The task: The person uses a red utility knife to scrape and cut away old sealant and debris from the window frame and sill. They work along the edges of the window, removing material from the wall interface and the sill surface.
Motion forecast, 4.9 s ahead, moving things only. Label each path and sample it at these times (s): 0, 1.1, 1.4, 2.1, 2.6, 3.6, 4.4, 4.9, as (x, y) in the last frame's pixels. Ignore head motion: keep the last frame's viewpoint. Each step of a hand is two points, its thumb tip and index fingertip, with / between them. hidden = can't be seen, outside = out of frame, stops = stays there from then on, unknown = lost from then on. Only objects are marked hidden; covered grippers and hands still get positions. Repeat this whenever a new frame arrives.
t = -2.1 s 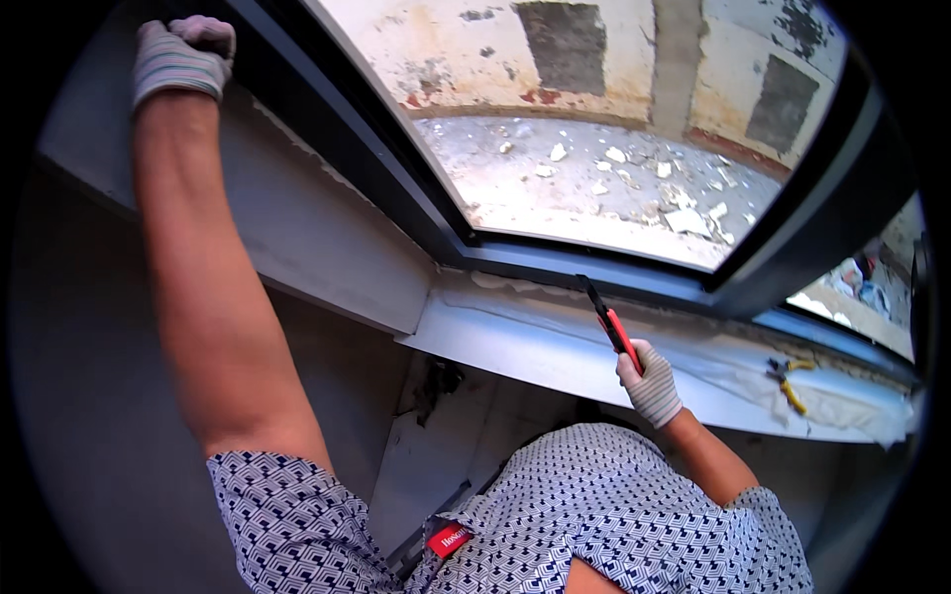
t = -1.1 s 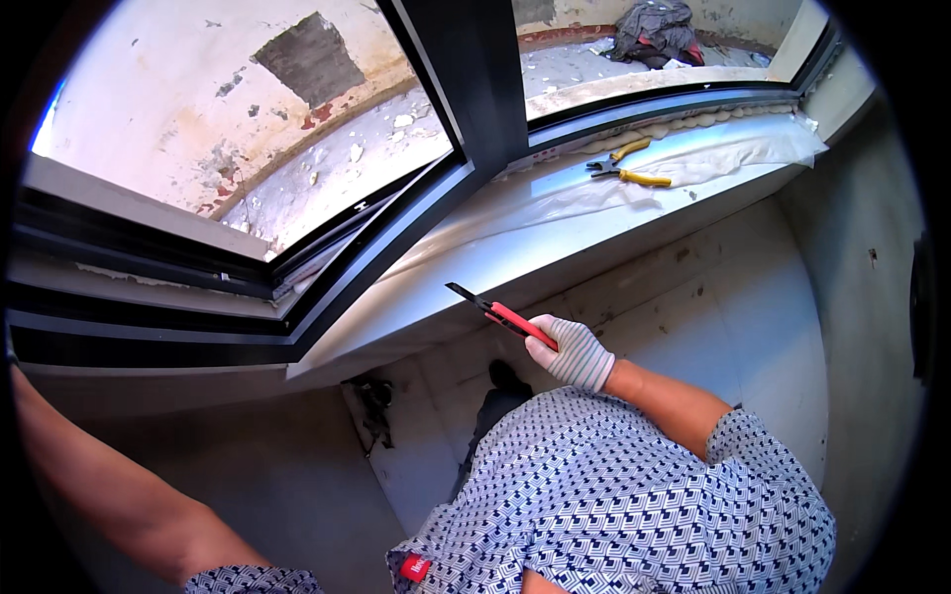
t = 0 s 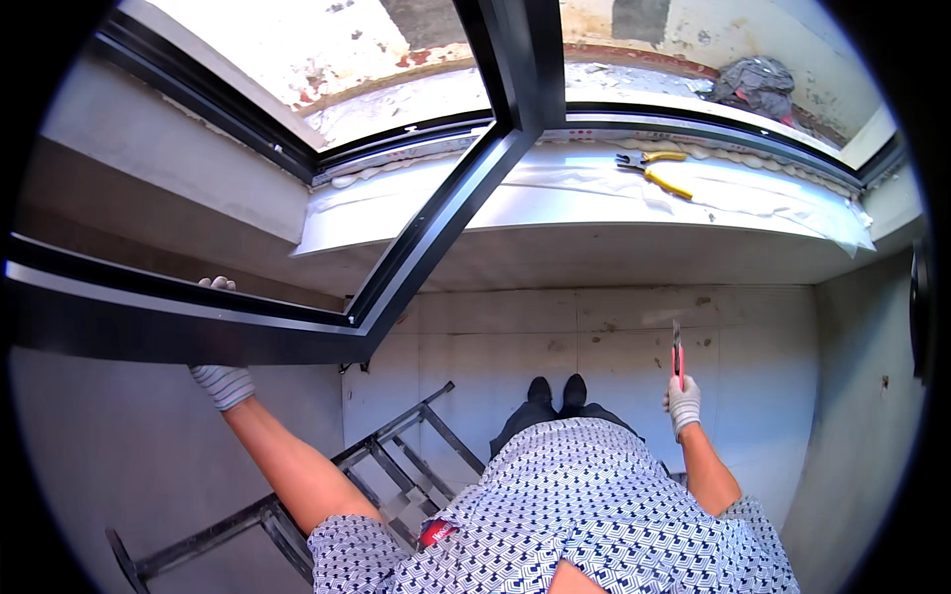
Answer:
red utility knife: (678, 359) (693, 388) (711, 425) (674, 372) (532, 247) (129, 23) hidden hidden
black-framed window sash: (282, 186) (394, 126) (667, 99) outside stops
left hand: (185, 313)/(203, 281) (587, 500)/(596, 411) (821, 336)/(812, 308) (583, 354)/(575, 348) (436, 364)/(439, 370) (113, 148)/(80, 167) stops
right hand: (674, 374)/(671, 379) (689, 401)/(685, 402) (704, 435)/(698, 439) (677, 395)/(679, 388) (543, 276)/(543, 260) (155, 28)/(140, 11) unknown

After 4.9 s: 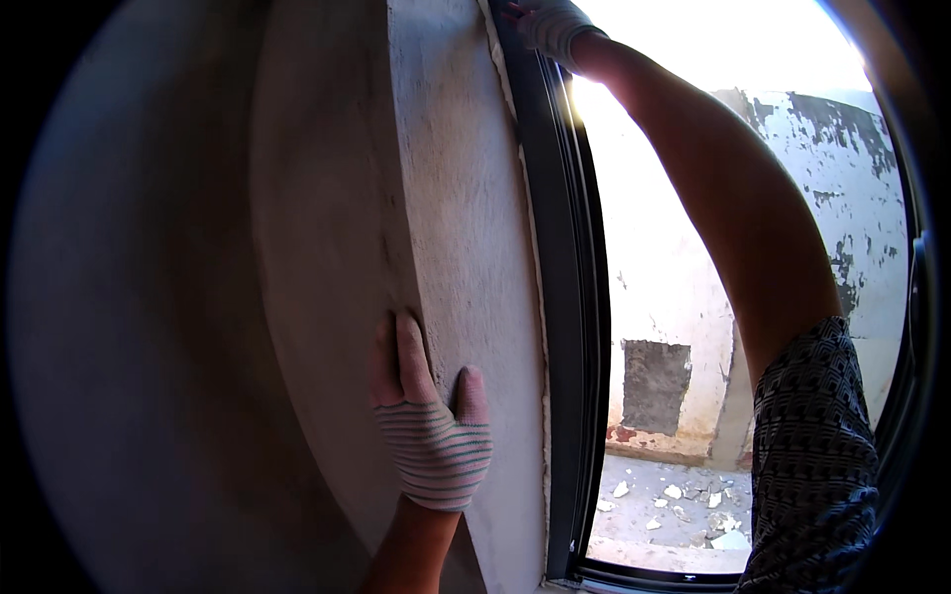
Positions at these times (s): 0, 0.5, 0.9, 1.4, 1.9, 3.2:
red utility knife: (514, 9) (522, 19) (531, 49) (541, 87) (548, 118) (586, 396)
left hand: (466, 373)/(401, 316) (467, 363)/(404, 307) (463, 342)/(404, 288) (465, 316)/(407, 260) (467, 304)/(408, 243) (489, 259)/(409, 184)
right hand: (538, 48)/(536, 43) (527, 34)/(516, 29) (535, 57)/(525, 48) (555, 98)/(540, 82) (573, 138)/(559, 118) (598, 459)/(600, 411)

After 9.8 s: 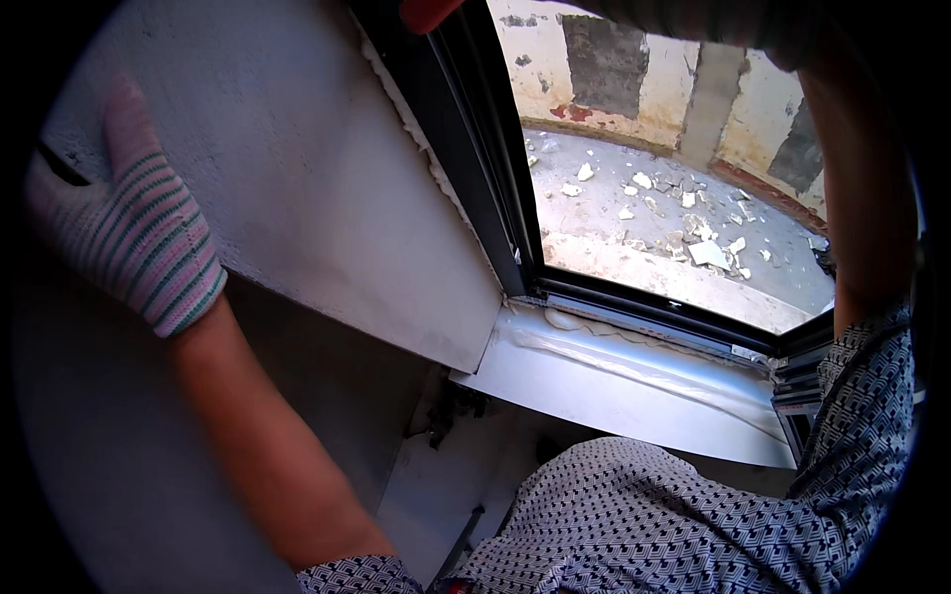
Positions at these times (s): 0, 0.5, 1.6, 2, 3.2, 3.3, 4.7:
red utility knife: (425, 12) hidden hidden hidden hidden hidden (335, 138)

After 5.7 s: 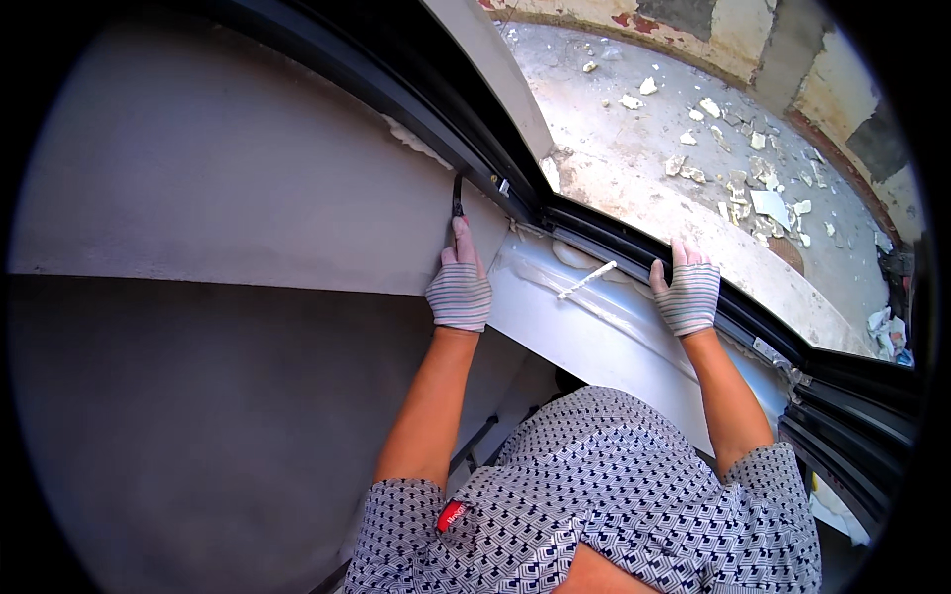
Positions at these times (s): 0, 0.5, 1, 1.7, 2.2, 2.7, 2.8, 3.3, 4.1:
red utility knife: (458, 211) (486, 271) (486, 239) (512, 298) (600, 266) (684, 221) (669, 228) (665, 232) (666, 237)
left hand: (472, 255)/(455, 220) (489, 301)/(484, 267) (497, 274)/(485, 241) (526, 315)/(514, 313) (590, 312)/(583, 286) unknown
right hand: (662, 264)/(679, 238) (663, 264)/(678, 238) (667, 265)/(681, 237) (664, 265)/(679, 237) (579, 289)/(578, 286) (676, 235)/(683, 234) (663, 244)/(672, 238) (657, 246)/(666, 234) (654, 247)/(661, 238)

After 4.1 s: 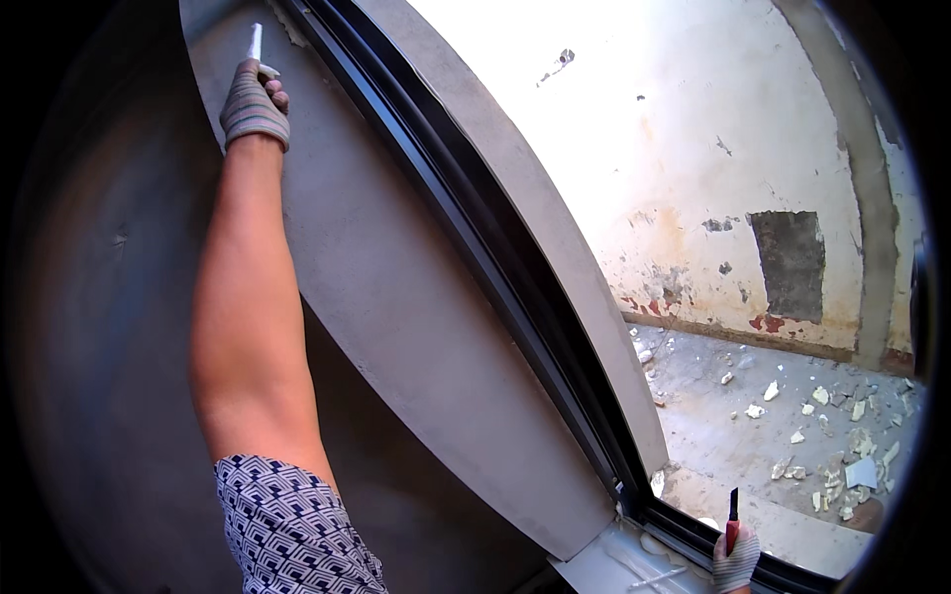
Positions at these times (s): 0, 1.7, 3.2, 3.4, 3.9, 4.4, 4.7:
red utility knife: (731, 529) (755, 517) (740, 523) (739, 524) (682, 544) (670, 537) (674, 531)
right hand: (719, 537)/(727, 530) (735, 532)/(745, 526) (730, 537)/(738, 535) (727, 539)/(738, 531) (685, 563)/(696, 528) (685, 550)/(679, 537) (693, 548)/(684, 531)

